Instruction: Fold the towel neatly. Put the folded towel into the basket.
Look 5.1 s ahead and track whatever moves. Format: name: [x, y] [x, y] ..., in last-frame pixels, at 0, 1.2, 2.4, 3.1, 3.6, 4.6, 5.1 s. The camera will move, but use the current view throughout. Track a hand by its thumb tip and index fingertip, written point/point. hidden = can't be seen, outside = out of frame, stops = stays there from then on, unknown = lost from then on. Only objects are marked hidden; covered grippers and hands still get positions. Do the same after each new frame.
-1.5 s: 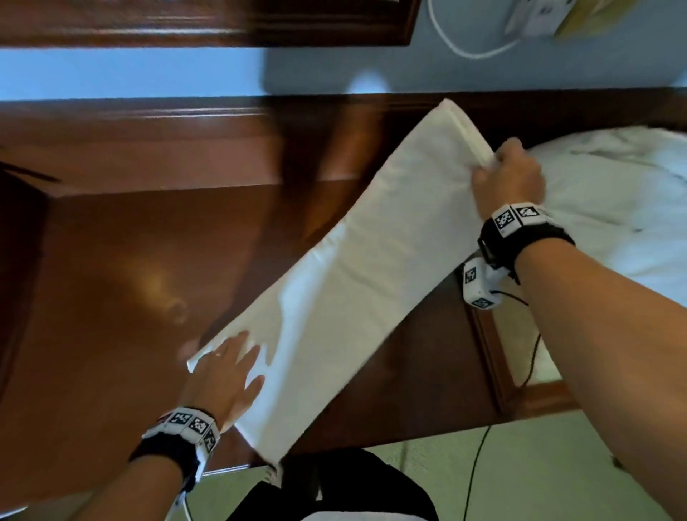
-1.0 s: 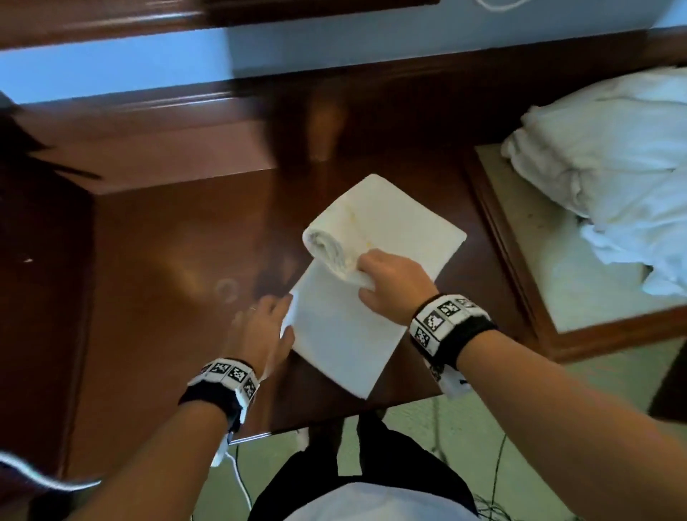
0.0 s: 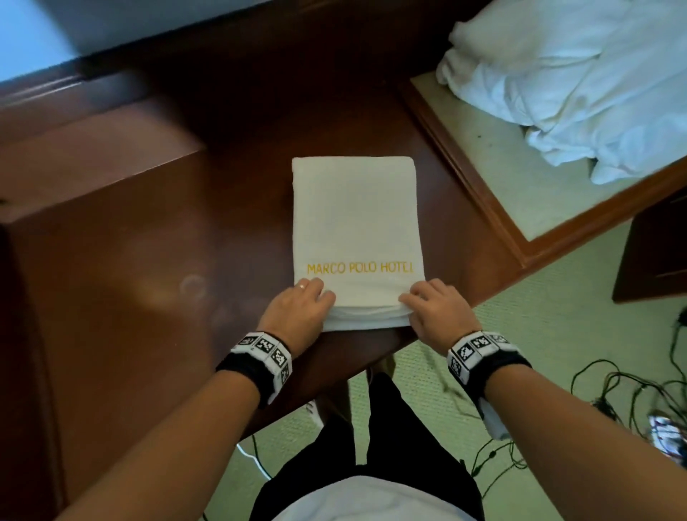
white towel with gold hotel lettering: [357, 238] [356, 241] [352, 247] [358, 267] [538, 192] outside outside
left hand: [307, 314]/[317, 308] [343, 276]/[338, 248] [321, 271]/[291, 239] [330, 291]/[324, 297] [536, 162]/[502, 177] outside outside
right hand: [421, 317]/[410, 303] [372, 283]/[374, 271] [395, 264]/[417, 241] [389, 292]/[406, 290] [587, 183]/[603, 180] outside outside

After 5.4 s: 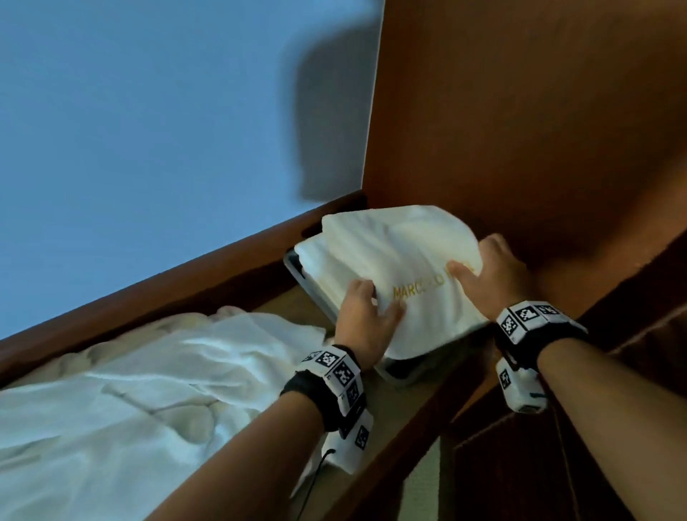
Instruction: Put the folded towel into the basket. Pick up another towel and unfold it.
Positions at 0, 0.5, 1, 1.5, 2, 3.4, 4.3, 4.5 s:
white towel with gold hotel lettering: [406, 274] [375, 258] [379, 261] [376, 260] [356, 268] stops
white towel: hidden hidden hidden hidden [111, 459] outside hidden hidden
left hand: [401, 298]/[386, 296] [383, 300]/[373, 303] [384, 302]/[348, 292] [395, 314]/[375, 286] [279, 391]/[270, 378] outside unknown
right hand: [451, 264]/[479, 264] [419, 267]/[424, 265] [427, 270]/[435, 255] [406, 296]/[407, 270] [402, 330]/[411, 343] [98, 471]/[70, 470] unknown

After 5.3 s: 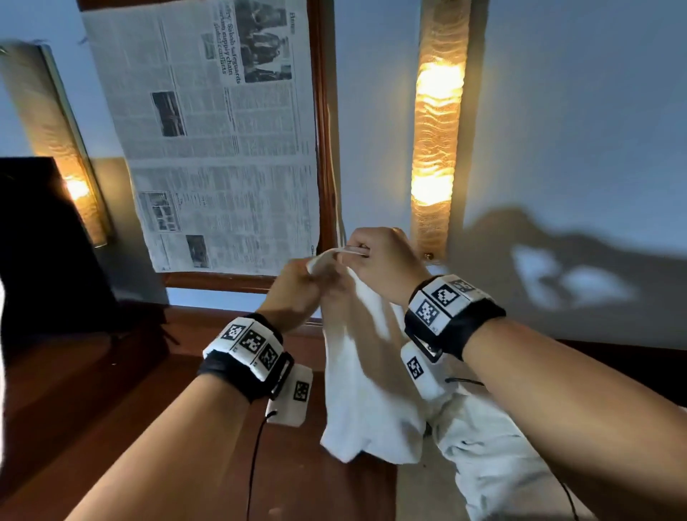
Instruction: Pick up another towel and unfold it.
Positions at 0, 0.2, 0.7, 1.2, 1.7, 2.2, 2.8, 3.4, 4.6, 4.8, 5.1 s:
white towel: [370, 371] [320, 370] [309, 370] [367, 392] [401, 386] [427, 383] [393, 402] outside outside outside outside
left hand: [343, 273]/[348, 277] [273, 261]/[281, 279] [260, 269]/[271, 288] [366, 258]/[374, 284] [401, 266]/[408, 290] [429, 248]/[420, 287] [385, 264]/[394, 304] [140, 307]/[111, 367] [19, 433]/outside outside outside
right hand: [341, 256]/[353, 266] [314, 281]/[334, 294] [394, 303]/[391, 298] [406, 312]/[420, 325] [431, 280]/[426, 290] [477, 353]/[490, 369] [422, 281]/[429, 297] [353, 449]/[331, 443] [224, 453]/[217, 482] [106, 351]/[69, 361] outside

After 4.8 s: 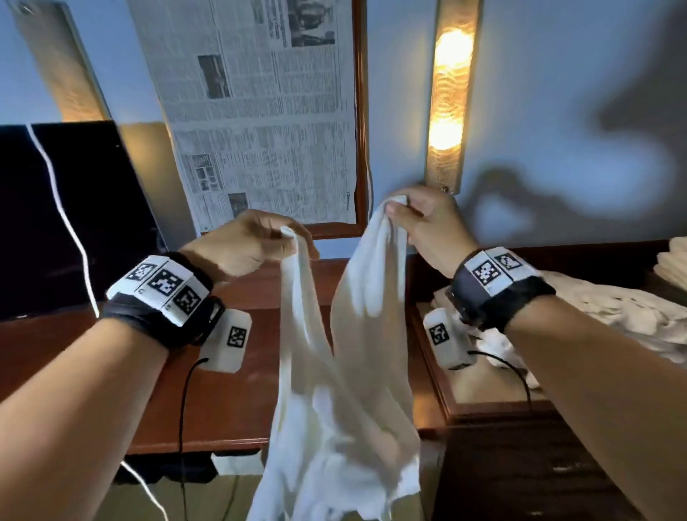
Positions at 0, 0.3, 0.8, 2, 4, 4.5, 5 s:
white towel: [343, 408] [322, 345] [331, 312] [383, 336] [354, 339] [301, 379] [285, 385]
left hand: [301, 249]/[311, 255] [284, 176]/[288, 180] [294, 134]/[305, 143] [367, 231]/[367, 235] [322, 219]/[315, 239] [327, 263]/[316, 283] [295, 258]/[276, 276]
right hand: [391, 205]/[381, 209] [314, 175]/[317, 163] [308, 123]/[296, 102] [355, 216]/[359, 219] [407, 317]/[403, 319] [332, 287]/[340, 292] [307, 323]/[303, 331]

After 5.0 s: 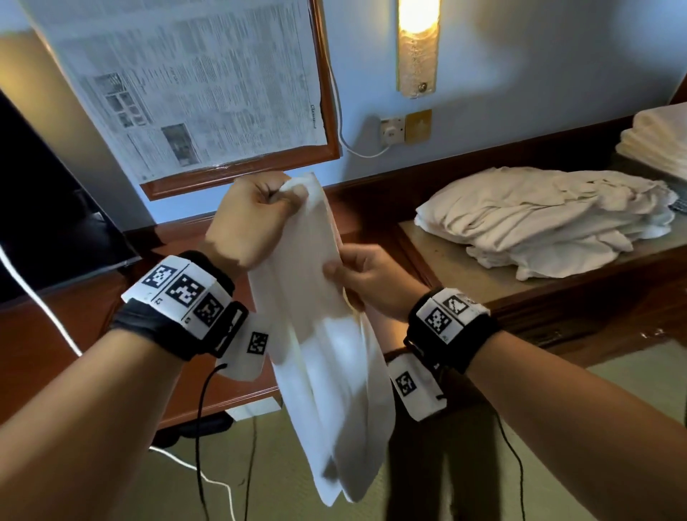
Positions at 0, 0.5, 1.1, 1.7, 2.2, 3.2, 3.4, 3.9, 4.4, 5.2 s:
white towel: [325, 338] [354, 316] [423, 288] [457, 243] [457, 228] [343, 315] [330, 303] [333, 336] [333, 394] [281, 342]
left hand: [301, 186]/[284, 214] [281, 179]/[301, 191] [405, 176]/[403, 196] [399, 201]/[399, 200] [415, 227]/[408, 226] [309, 262]/[311, 278] [305, 324]/[304, 327] [193, 313]/[191, 328] [145, 373]/[152, 377] [71, 330]/[69, 323]
right hand: [328, 264]/[327, 274] [489, 371]/[490, 382] [419, 204]/[410, 181] [419, 75]/[414, 86] [441, 41]/[438, 31] [334, 191]/[338, 198] [338, 164]/[335, 170] [400, 233]/[398, 233] [485, 304]/[481, 300] [443, 239]/[445, 226]

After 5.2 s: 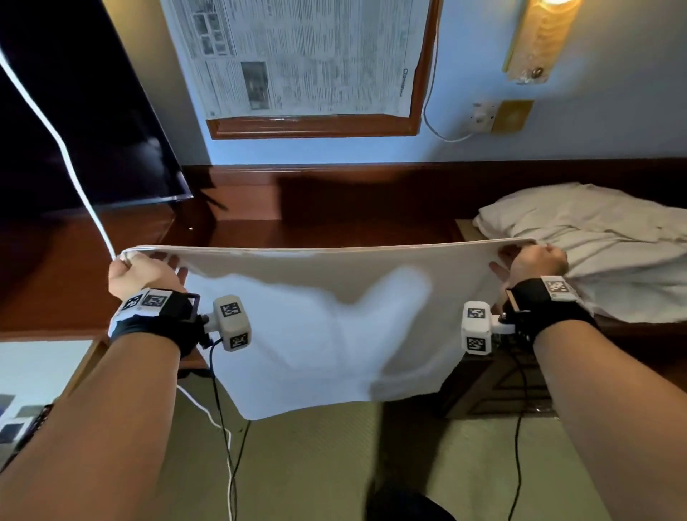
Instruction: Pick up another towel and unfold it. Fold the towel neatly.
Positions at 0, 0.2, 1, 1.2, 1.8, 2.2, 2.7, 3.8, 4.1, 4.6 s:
white towel: [333, 322] [334, 296] [345, 283] [344, 282] [342, 275] [341, 273] [341, 266] [334, 276] [334, 273] [325, 271]
left hand: [129, 259]/[127, 249] [145, 222]/[143, 216] [301, 296]/[286, 279] [301, 284]/[284, 271] [301, 292]/[290, 273] [310, 298]/[295, 282] [311, 292]/[295, 275] [327, 330]/[317, 311] stops
right hand: [534, 254]/[537, 239] [514, 219]/[517, 203] [400, 293]/[409, 278] [396, 287]/[406, 271] [394, 287]/[407, 273] [391, 295]/[406, 282] [386, 290]/[395, 276] [466, 331]/[471, 328] [463, 302]/[465, 309] [389, 319]/[391, 314]

